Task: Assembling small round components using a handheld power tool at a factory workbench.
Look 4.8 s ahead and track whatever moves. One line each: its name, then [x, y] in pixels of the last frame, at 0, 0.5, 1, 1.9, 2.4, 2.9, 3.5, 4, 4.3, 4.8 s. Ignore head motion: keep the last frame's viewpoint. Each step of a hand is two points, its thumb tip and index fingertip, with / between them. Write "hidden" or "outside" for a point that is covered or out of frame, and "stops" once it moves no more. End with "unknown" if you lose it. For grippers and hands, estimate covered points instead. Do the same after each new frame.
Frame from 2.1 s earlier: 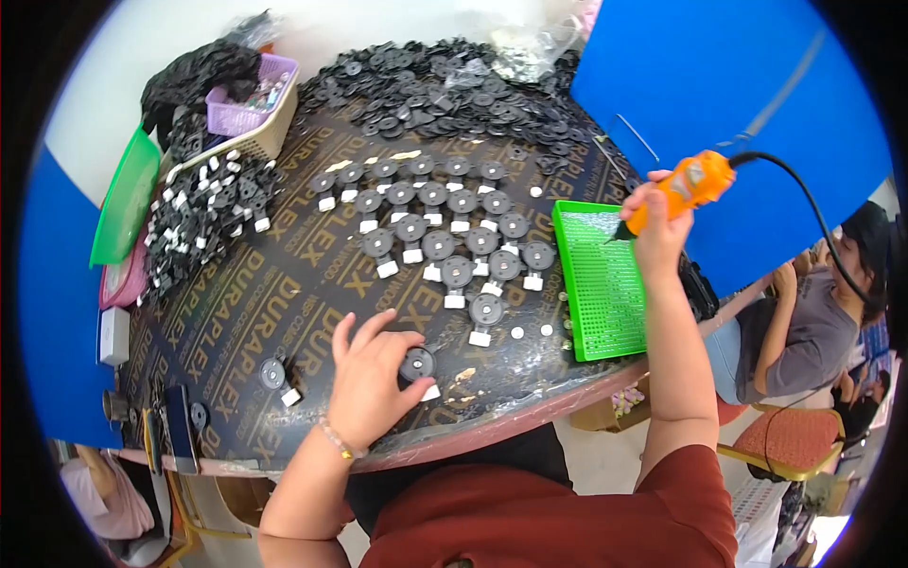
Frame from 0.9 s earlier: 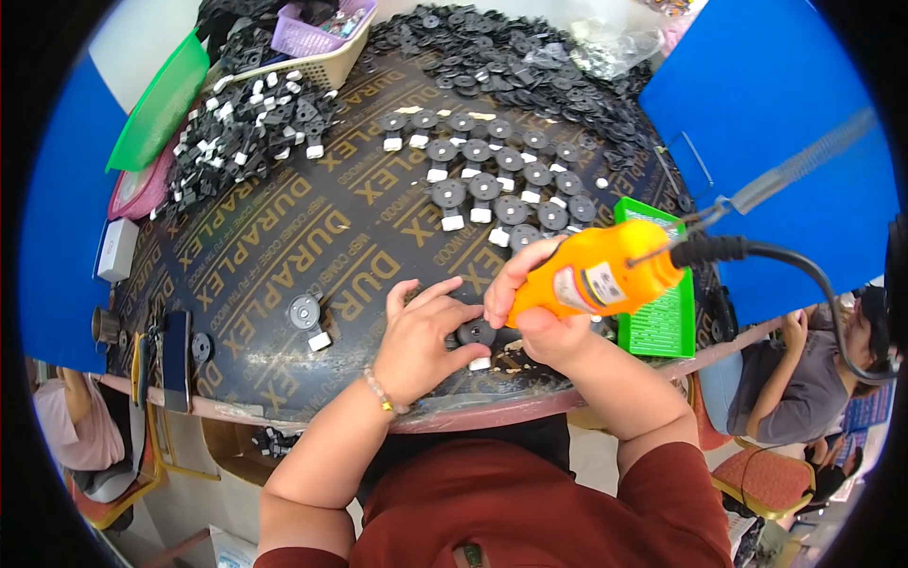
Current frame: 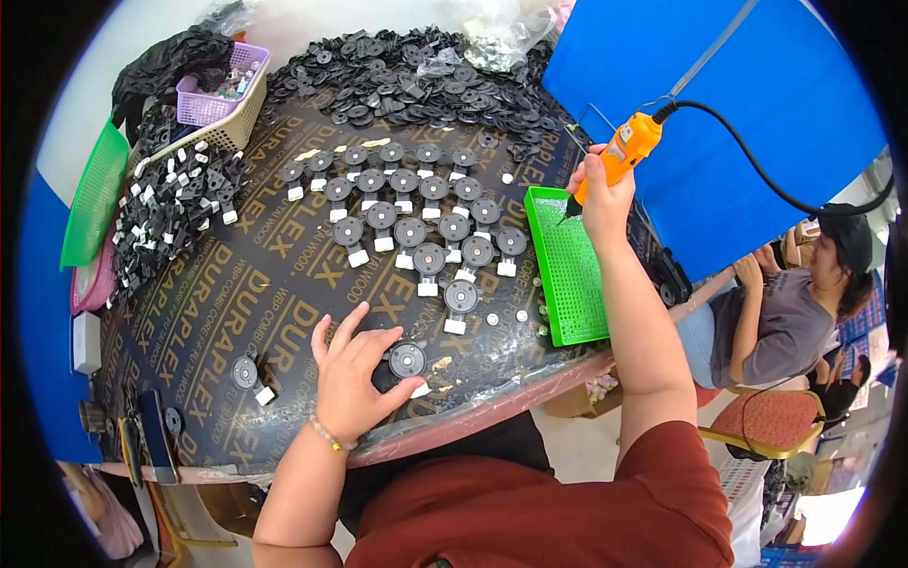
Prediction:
orange electric screwdriver: [617, 159] [634, 201] [461, 300] [608, 152] [611, 158] [633, 238] [492, 317] [479, 303] [626, 274] [636, 182]
black round component with white tab: [406, 362] [407, 362] [406, 366] [409, 359] [407, 359] [406, 360] [406, 362] [403, 371] [253, 380] [229, 385]
left hand: [419, 381]/[398, 339] [421, 381]/[401, 347] [425, 380]/[406, 351] [424, 376]/[404, 344] [421, 376]/[400, 342] [420, 377]/[405, 340] [419, 377]/[408, 341] [418, 384]/[405, 349] [273, 392]/[248, 361] [359, 252]/[350, 232]
right hand: [591, 155]/[594, 151] [615, 208]/[591, 172] [409, 373]/[389, 299] [574, 154]/[580, 147] [583, 157]/[581, 152] [620, 275]/[574, 212] [451, 379]/[420, 311] [437, 357]/[417, 306] [625, 305]/[576, 236] [598, 186]/[595, 167]

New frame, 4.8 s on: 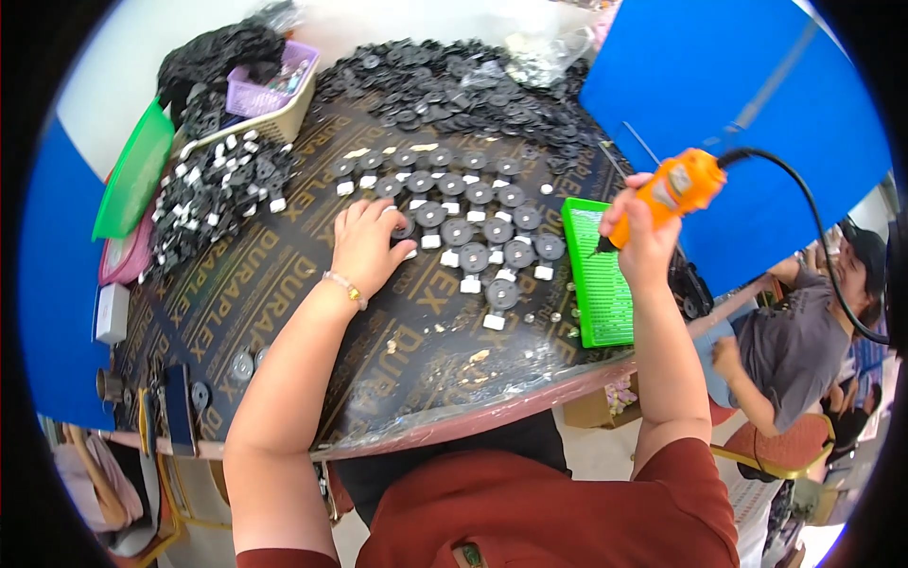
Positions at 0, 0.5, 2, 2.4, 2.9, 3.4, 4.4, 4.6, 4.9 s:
orange electric screwdriver: [667, 196] [643, 169] [539, 270] [571, 296] [564, 271] [546, 282] [655, 175] [657, 177] [686, 209]
black round component with white tab: [402, 227] [433, 329] [452, 348] stops
left hand: [408, 246]/[400, 226] [435, 350]/[434, 314] [463, 364]/[453, 331] [452, 350]/[452, 342] [465, 369]/[447, 327] [463, 367]/[448, 333] [463, 367]/[451, 322] unknown
right hand: [633, 197]/[631, 181] [618, 167]/[620, 164] [489, 317]/[471, 267] [558, 349]/[508, 279] [525, 315]/[502, 256] [510, 331]/[489, 274] [629, 173]/[635, 171] [631, 174]/[637, 172] [667, 204]/[657, 183]

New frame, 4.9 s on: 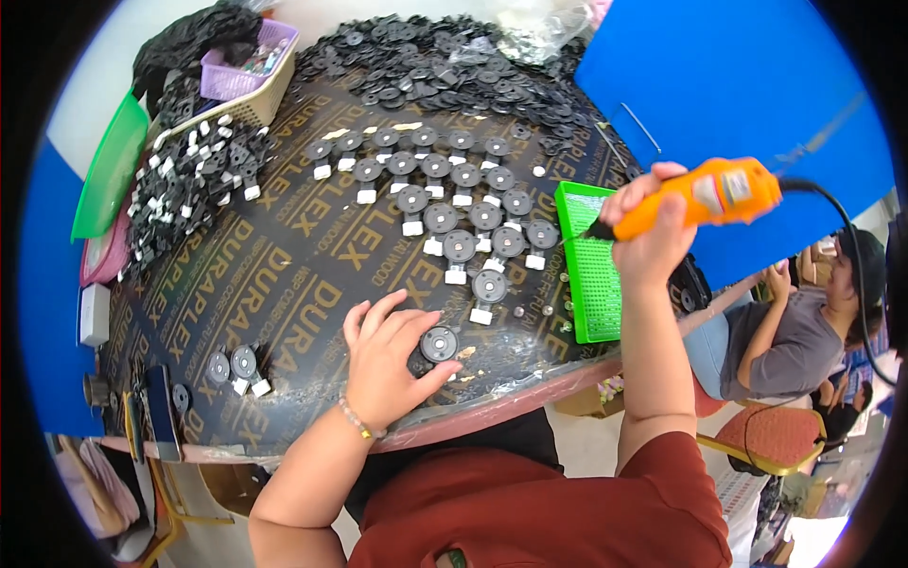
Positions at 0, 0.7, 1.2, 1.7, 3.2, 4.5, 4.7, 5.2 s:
orange electric screwdriver: [692, 200] [552, 284] [498, 280] [641, 136] [557, 298] [700, 269] [703, 241] [644, 155]
black round component with white tab: [438, 345] [434, 346] [422, 356] [441, 343] [433, 343] [235, 375] stops
black round component with white tab: [411, 200] [411, 200] [411, 200] [411, 200] [411, 200] [411, 200] [410, 201] [387, 235]
left hand: [449, 367]/[434, 321] [446, 360]/[432, 316] [448, 362]/[433, 331] [442, 361]/[423, 327] [440, 359]/[430, 322] [307, 338]/[278, 291] [400, 229]/[399, 207] [392, 252]/[391, 219]
right hand: [673, 193]/[660, 169] [516, 341]/[482, 260] [425, 347]/[425, 288] [603, 139]/[603, 131] [496, 362]/[463, 288] [703, 292]/[664, 231] [681, 256]/[661, 209] [617, 155]/[621, 148]

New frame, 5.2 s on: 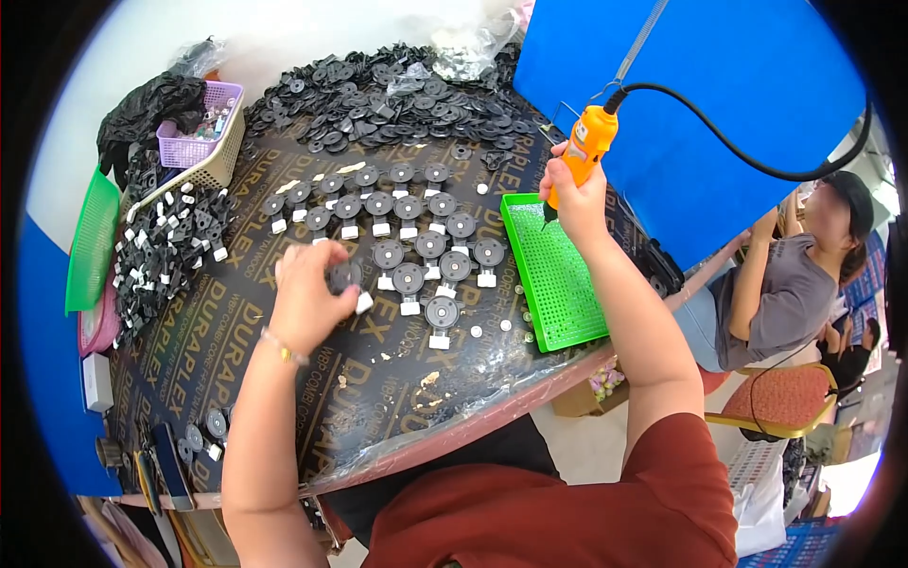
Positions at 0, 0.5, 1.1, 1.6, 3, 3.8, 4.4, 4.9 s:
orange electric screwdriver: [580, 153] [585, 153] [630, 161] [443, 286] [591, 157] [461, 308] [437, 304] [572, 137]
black round component with white tab: [343, 278] [386, 372] [393, 371] [403, 371] [402, 372] [409, 371] [413, 374] [401, 366]
left hand: [350, 293]/[343, 263] [390, 391]/[382, 354] [400, 389]/[381, 355] [408, 390]/[391, 356] [411, 389]/[393, 356] [418, 388]/[400, 355] [422, 387]/[398, 364] [411, 383]/[393, 349]
right hand: [552, 160]/[557, 151] [554, 160]/[560, 153] [599, 162]/[590, 144] [397, 353]/[380, 291] [560, 161]/[570, 154] [414, 381]/[389, 305] [380, 378]/[375, 315] [539, 147]/[545, 139]

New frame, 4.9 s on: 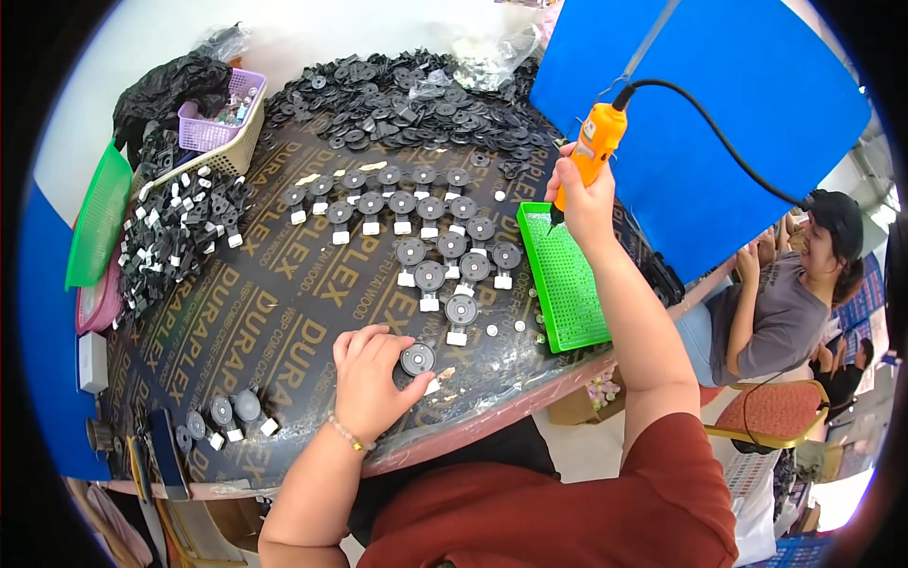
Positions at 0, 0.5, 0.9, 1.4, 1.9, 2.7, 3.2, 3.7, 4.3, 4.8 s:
orange electric screwdriver: [590, 152] [593, 162] [634, 177] [498, 309] [487, 323] [601, 250] [620, 170] [591, 161] [606, 167] [511, 278]
black round component with white tab: [416, 361] [416, 362] [416, 363] [421, 362] [422, 361] [271, 403] stops
black round component with white tab: [294, 197] [294, 197] [294, 197] [294, 197] [294, 197] [294, 197] [286, 225] [407, 374] stops
right hand: [560, 159]/[565, 152] [562, 167]/[569, 160] [604, 177]/[595, 162] [453, 370]/[428, 306] [435, 381]/[427, 327] [588, 283]/[555, 229] [590, 179]/[585, 166] [564, 163]/[565, 159] [579, 167]/[581, 162] [498, 331]/[440, 273]

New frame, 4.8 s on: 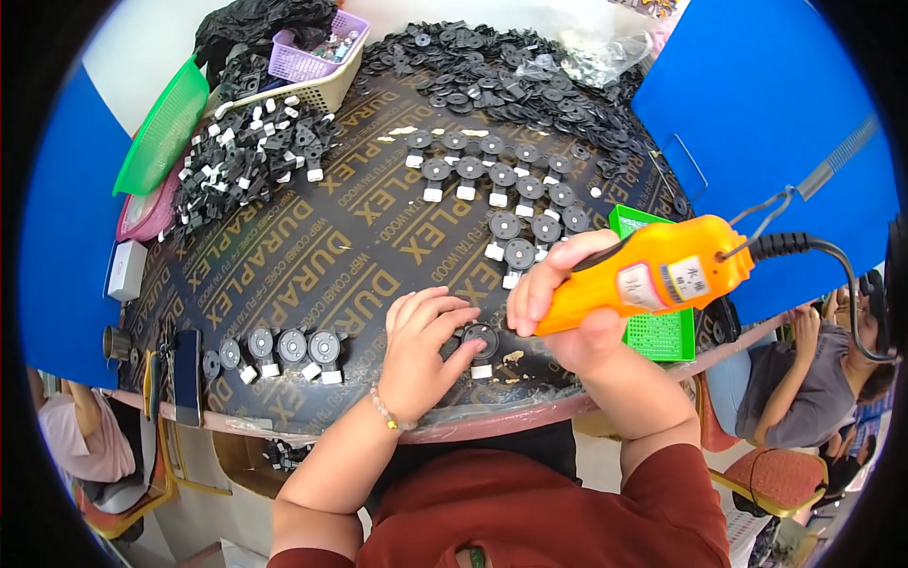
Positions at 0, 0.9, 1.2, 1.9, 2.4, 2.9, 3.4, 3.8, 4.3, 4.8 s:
orange electric screwdriver: [638, 275] [583, 275] [551, 298] [691, 178] [689, 184] [693, 186] [699, 263] [618, 301] [594, 299] [698, 182]
black round component with white tab: [480, 342] [479, 345] [470, 347] [488, 351] stops
left hand: [475, 346]/[473, 319] [484, 367]/[473, 326] [485, 362]/[472, 332] [489, 370]/[482, 337] [490, 373]/[482, 341] [492, 371]/[485, 338] stops
right hand: [622, 324]/[563, 253] [539, 323]/[512, 262] [487, 357]/[484, 293] [663, 174]/[667, 171] [665, 179]/[668, 175] [668, 179]/[670, 176] [682, 294]/[646, 233] [568, 350]/[537, 284] [528, 359]/[521, 292] [673, 175]/[673, 171]

